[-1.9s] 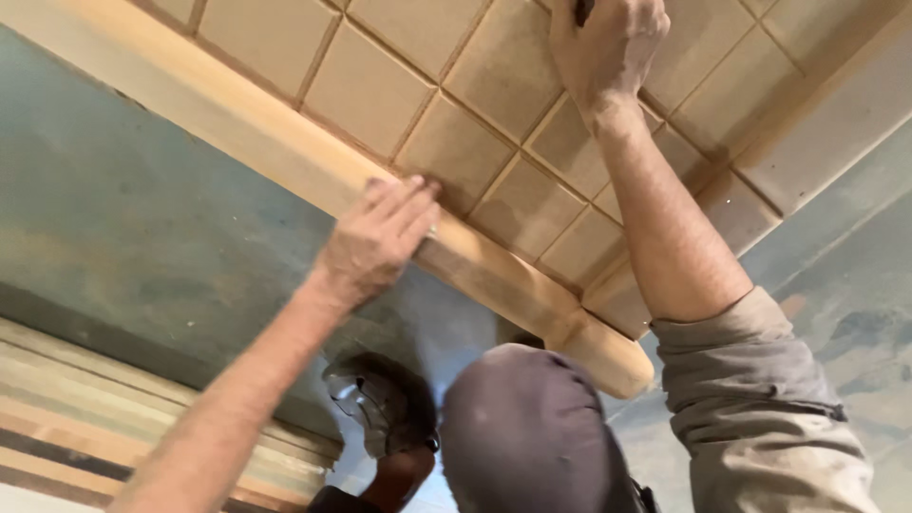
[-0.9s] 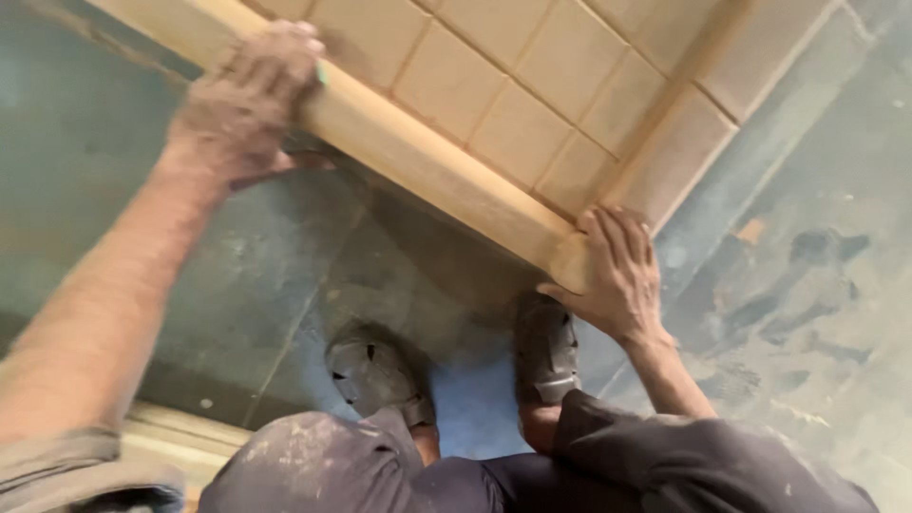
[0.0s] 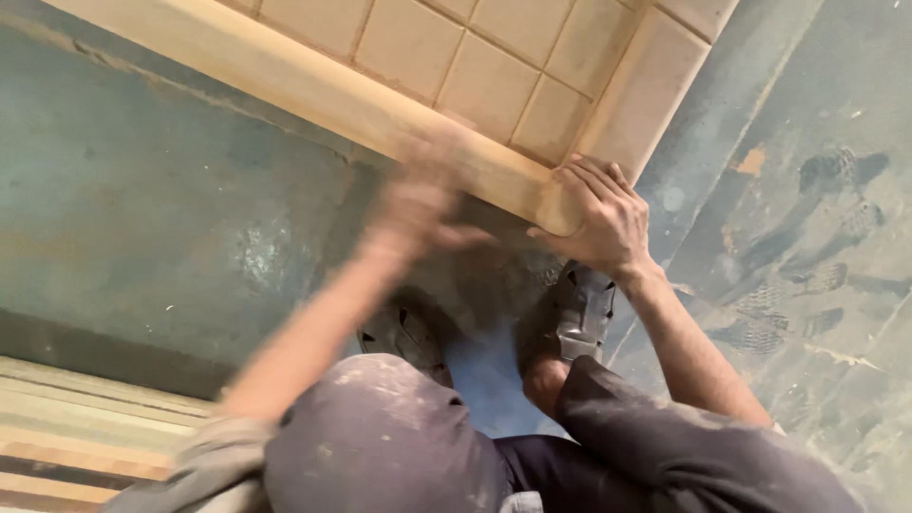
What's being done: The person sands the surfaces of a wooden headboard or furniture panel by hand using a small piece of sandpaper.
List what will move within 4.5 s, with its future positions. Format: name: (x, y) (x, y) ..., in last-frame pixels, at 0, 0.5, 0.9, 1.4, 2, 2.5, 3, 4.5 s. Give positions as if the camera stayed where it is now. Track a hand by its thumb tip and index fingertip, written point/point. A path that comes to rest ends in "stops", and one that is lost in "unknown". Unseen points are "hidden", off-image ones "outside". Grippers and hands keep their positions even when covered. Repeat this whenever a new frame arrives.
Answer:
small brown sandpaper piece with green edge: (439, 150) (196, 18) (442, 146) (500, 174) (459, 153) (427, 132) (488, 154) (206, 27)
left hand: (466, 224)/(459, 130) (319, 115)/outside (448, 209)/(451, 125) (492, 234)/(494, 151) (479, 207)/(482, 129) (444, 224)/(463, 124) (487, 224)/(516, 139) (234, 57)/outside
right hand: (535, 229)/(561, 172) (531, 226)/(558, 168) (529, 229)/(553, 169) (535, 228)/(557, 168) (544, 239)/(618, 150) (554, 236)/(616, 148) (549, 239)/(608, 143) (571, 206)/(599, 78)

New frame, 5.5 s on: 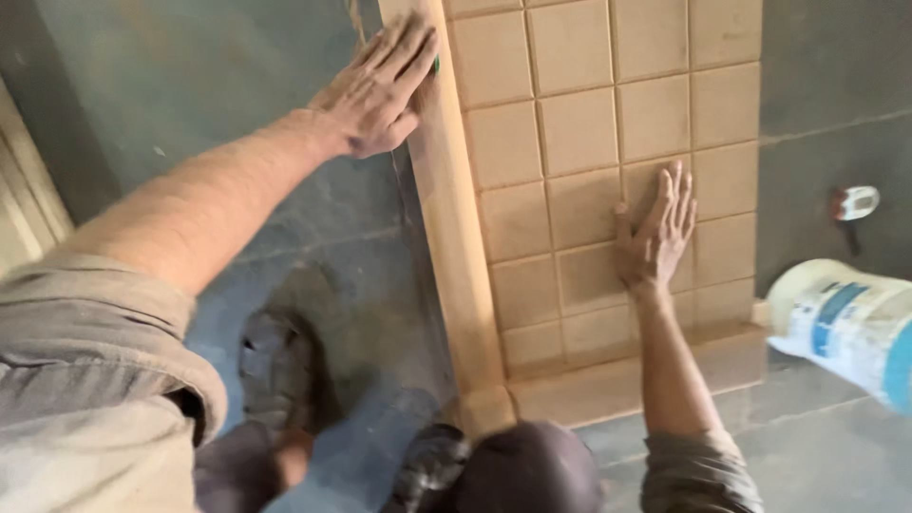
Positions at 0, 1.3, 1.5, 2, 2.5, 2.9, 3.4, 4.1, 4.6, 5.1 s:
small brown sandpaper piece with green edge: (418, 51) hidden hidden (435, 161) (436, 328) (438, 270) (450, 329) (464, 340) (474, 352) (477, 353)
left hand: (414, 102)/(430, 32) (491, 1)/(422, 1) (520, 243)/(441, 221) (515, 156)/(415, 143) (523, 320)/(431, 311) (537, 280)/(425, 263) (545, 353)/(440, 323) (558, 346)/(452, 323) (565, 356)/(465, 328) (547, 357)/(457, 329)
right hand: (621, 208)/(668, 171) (629, 214)/(669, 179) (627, 204)/(667, 168) (621, 220)/(663, 181) (428, 188)/(434, 135) (442, 183)/(444, 129) (460, 206)/(474, 150) (571, 307)/(580, 244) (662, 359)/(700, 331) (677, 367)/(713, 339)

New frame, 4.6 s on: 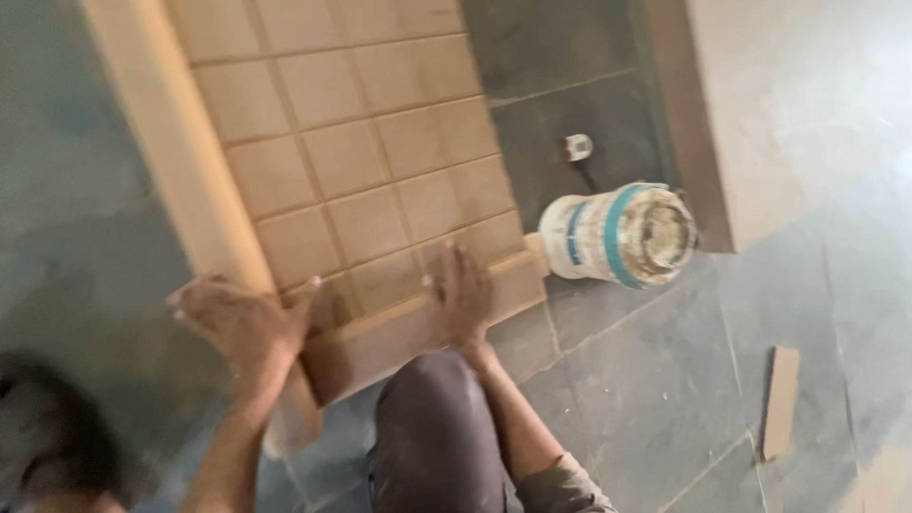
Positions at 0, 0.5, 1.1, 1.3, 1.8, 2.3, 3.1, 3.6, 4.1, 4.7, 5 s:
small brown sandpaper piece with green edge: (207, 292) (218, 298) (325, 224) (360, 199) (208, 308) (216, 259) (207, 362) (238, 301) (199, 286) (213, 370) (174, 238)
left hand: (316, 280)/(197, 273) (304, 289)/(196, 281) (376, 247)/(322, 252) (440, 204)/(398, 192) (241, 305)/(184, 298) (159, 369)/(73, 376) (192, 423)/(212, 402) (213, 407)/(223, 381) (238, 403)/(227, 380) (208, 419)/(179, 411) (203, 407)/(181, 395)
right hand: (427, 275)/(450, 240) (433, 274)/(457, 242) (440, 271)/(456, 248) (533, 292)/(549, 277) (374, 272)/(382, 234) (193, 261)/(203, 249) (256, 393)/(220, 370) (263, 339)/(232, 321) (230, 317)/(209, 292) (253, 407)/(221, 384) (237, 288)/(205, 280)

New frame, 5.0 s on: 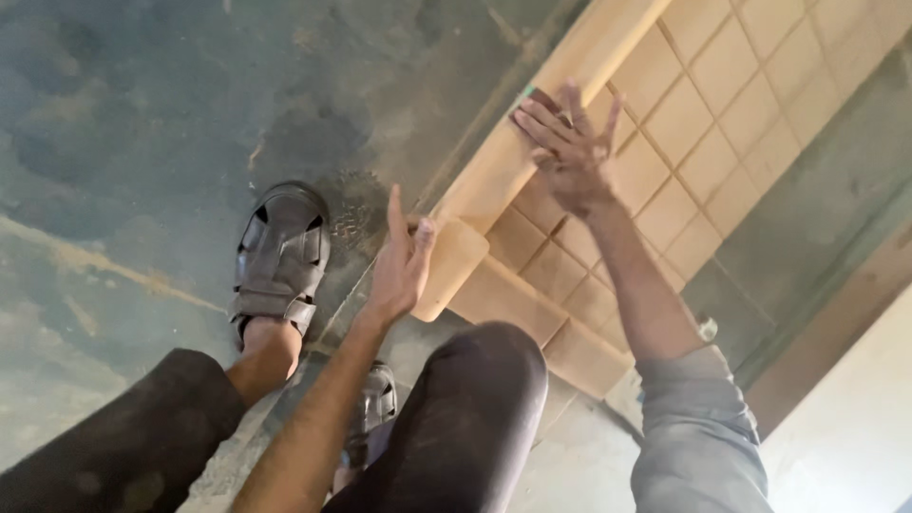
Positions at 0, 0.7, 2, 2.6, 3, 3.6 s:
small brown sandpaper piece with green edge: (537, 110) (512, 160) (545, 107) (459, 208) (450, 204) (466, 169)
left hand: (427, 228)/(390, 192) (452, 235)/(443, 202) (435, 219)/(438, 213) (391, 231)/(396, 211) (382, 229)/(393, 211) (417, 215)/(428, 206)
right hand: (518, 182)/(501, 150) (511, 168)/(494, 140) (538, 160)/(522, 126) (461, 224)/(446, 214) (456, 236)/(436, 214) (471, 237)/(451, 198)

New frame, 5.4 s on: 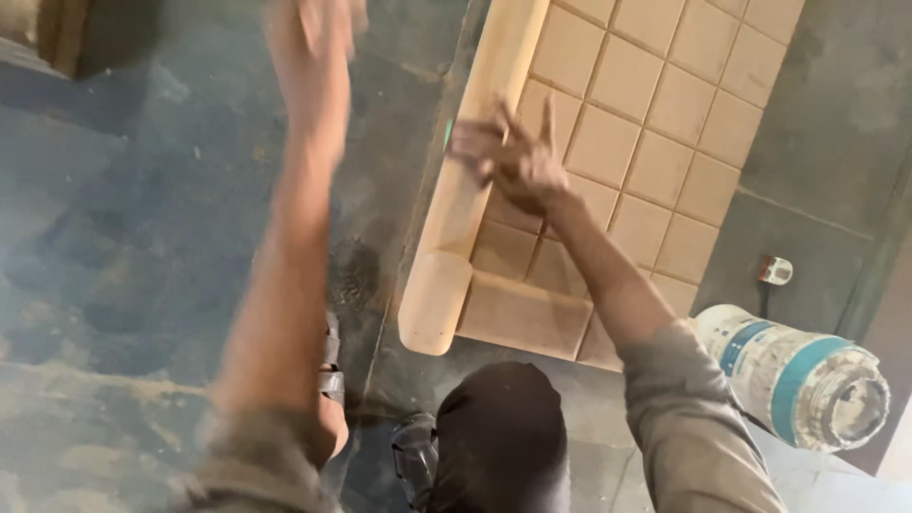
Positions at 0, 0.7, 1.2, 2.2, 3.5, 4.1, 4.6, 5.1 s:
small brown sandpaper piece with green edge: (472, 140) (456, 230) (469, 214) (489, 113) (510, 109) (620, 339) (573, 367) (538, 286)
right hand: (479, 183)/(455, 165) (468, 246)/(441, 225) (481, 238)/(457, 214) (490, 162)/(464, 130) (512, 142)/(502, 116) (636, 355)/(640, 340) (581, 378)/(585, 366) (537, 286)/(549, 279)

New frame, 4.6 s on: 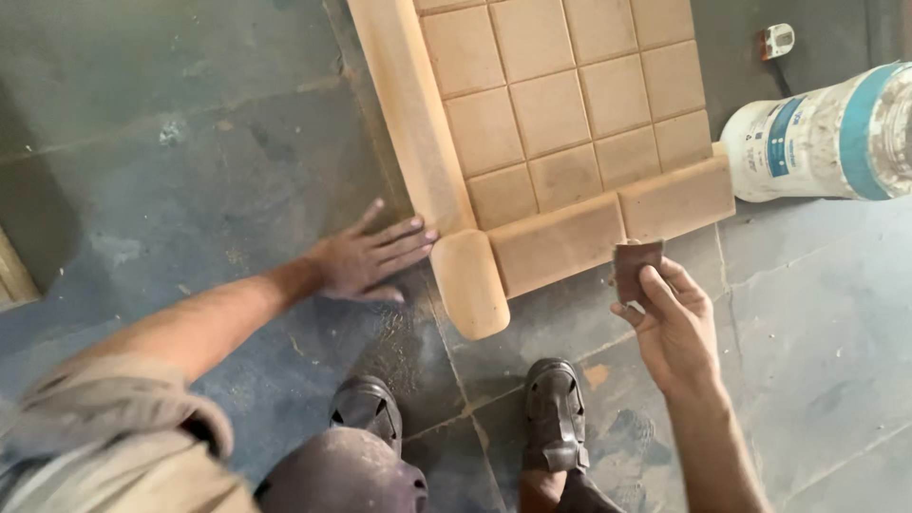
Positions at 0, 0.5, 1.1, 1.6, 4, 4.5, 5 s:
small brown sandpaper piece with green edge: (637, 271) (557, 220) (463, 285) (437, 200) (373, 14) (440, 153) (406, 93)
left hand: (405, 300)/(436, 243) (383, 126)/(375, 25) (377, 248)/(392, 229) (397, 200)/(452, 200) (327, 88)/(390, 15) (390, 155)/(453, 141) (370, 171)/(413, 63)
right hand: (651, 276)/(648, 262) (557, 222)/(564, 207) (457, 285)/(467, 262) (440, 306)/(513, 269) (435, 276)/(502, 202) (510, 184)/(557, 127) (546, 142)/(587, 96)

